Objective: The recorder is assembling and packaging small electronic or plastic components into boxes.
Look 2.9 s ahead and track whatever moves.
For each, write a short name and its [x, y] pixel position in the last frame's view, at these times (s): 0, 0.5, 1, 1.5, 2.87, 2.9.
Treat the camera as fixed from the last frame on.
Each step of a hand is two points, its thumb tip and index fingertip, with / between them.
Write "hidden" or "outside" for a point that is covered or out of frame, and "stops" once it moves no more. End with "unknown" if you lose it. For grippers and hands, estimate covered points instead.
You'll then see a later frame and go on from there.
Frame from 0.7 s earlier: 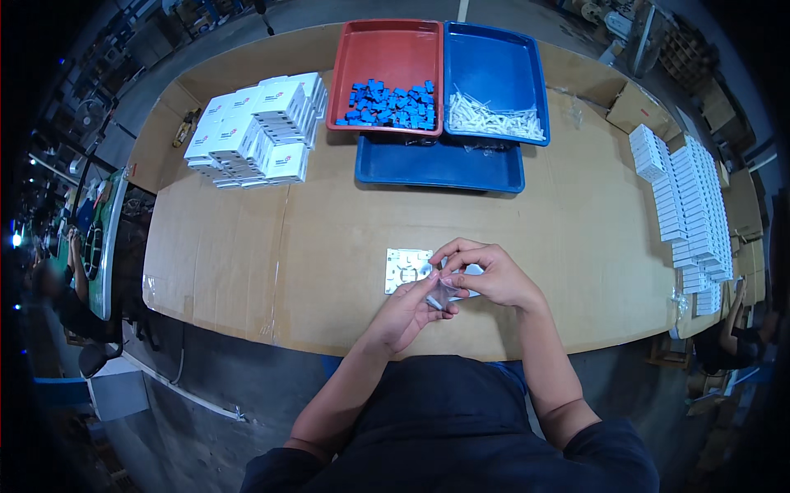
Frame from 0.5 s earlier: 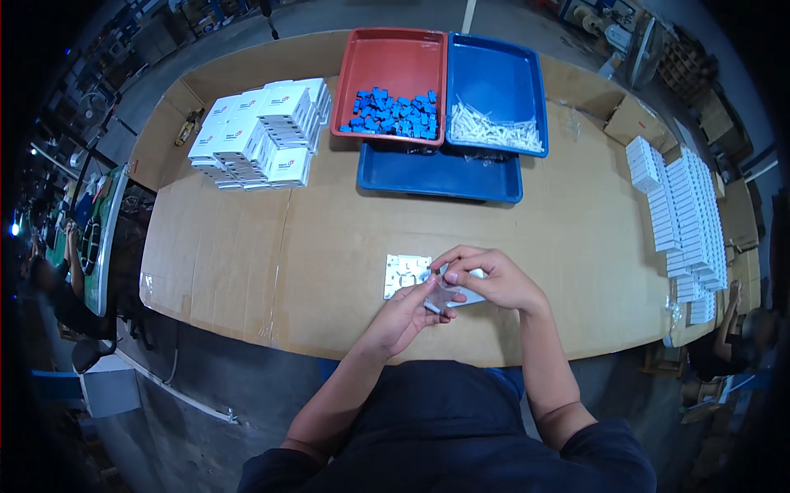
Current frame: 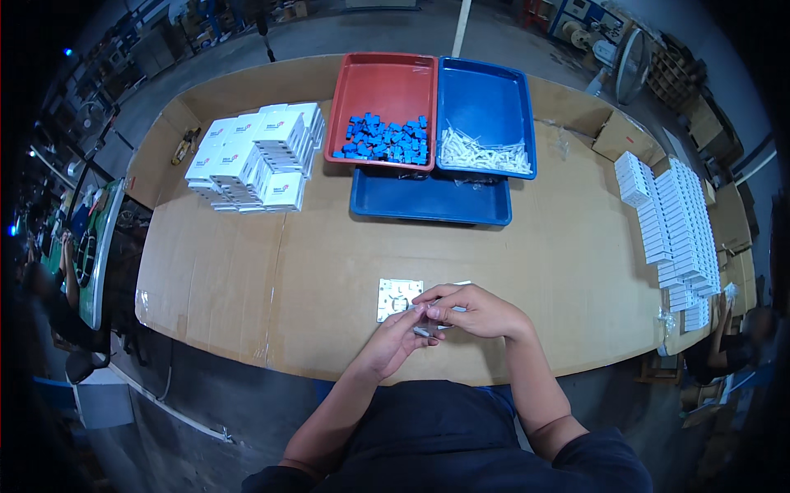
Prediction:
small clear plastic bag: [427, 325] [420, 320] [414, 327] [411, 319] [427, 328] [427, 327]
left hand: [417, 307]/[437, 313] [409, 304]/[434, 307] [404, 310]/[430, 312] [399, 306]/[426, 304] [419, 309]/[442, 315] [418, 308]/[441, 313]
right hand: [430, 311]/[420, 313] [470, 217]/[465, 216] [488, 154]/[492, 151] [504, 187]/[501, 183] [441, 319]/[434, 318] [441, 318]/[432, 317]

